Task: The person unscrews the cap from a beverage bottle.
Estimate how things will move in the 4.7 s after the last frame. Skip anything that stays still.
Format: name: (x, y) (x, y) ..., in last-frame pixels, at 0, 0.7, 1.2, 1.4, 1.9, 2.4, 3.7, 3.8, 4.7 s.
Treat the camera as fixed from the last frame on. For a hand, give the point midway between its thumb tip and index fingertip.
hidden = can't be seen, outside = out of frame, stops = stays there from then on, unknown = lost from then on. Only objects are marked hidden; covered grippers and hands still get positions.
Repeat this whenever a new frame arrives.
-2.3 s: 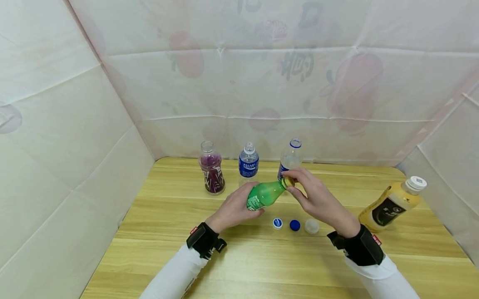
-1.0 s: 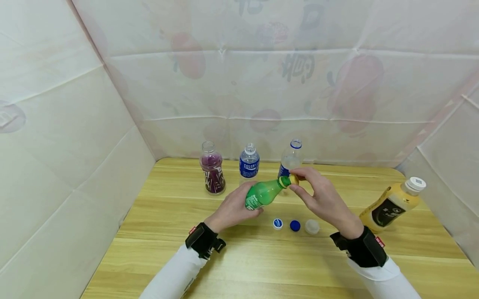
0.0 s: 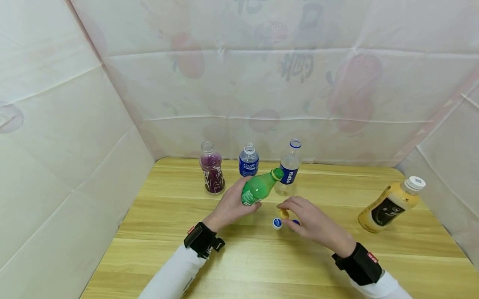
green plastic soda bottle: (256, 189) (256, 189) (256, 189) (257, 189) (262, 189) (268, 185) stops
yellow bottle cap: (284, 213) (276, 240) (277, 242) stops
left hand: (254, 193) (255, 193) (255, 192) (255, 193) (262, 191) (268, 185) (245, 193) (240, 194) (217, 194)
right hand: (278, 218) (272, 247) (274, 250) (274, 251) (278, 234) (300, 207) (336, 187) (346, 180) (420, 171)

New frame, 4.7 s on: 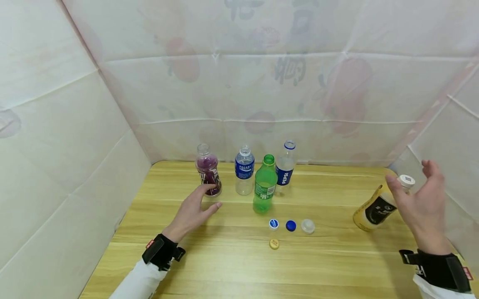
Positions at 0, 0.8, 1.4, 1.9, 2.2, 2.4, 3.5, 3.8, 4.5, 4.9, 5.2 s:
yellow tea bottle with black label: (382, 205) (380, 204) (360, 200) (312, 210) (292, 215) (281, 214) (252, 206) (251, 204) stops
white tea bottle cap: (406, 181) (408, 182) (396, 174) (343, 183) (319, 186) (307, 189) (268, 199) (268, 196) (267, 192) stops
left hand: (213, 196) (212, 195) (217, 195) (226, 197) (232, 200) (235, 201) (250, 208) stops
right hand: (410, 169) (392, 191) (375, 183) (324, 193) (301, 198) (289, 200) (252, 206) (259, 200) (262, 191) stops

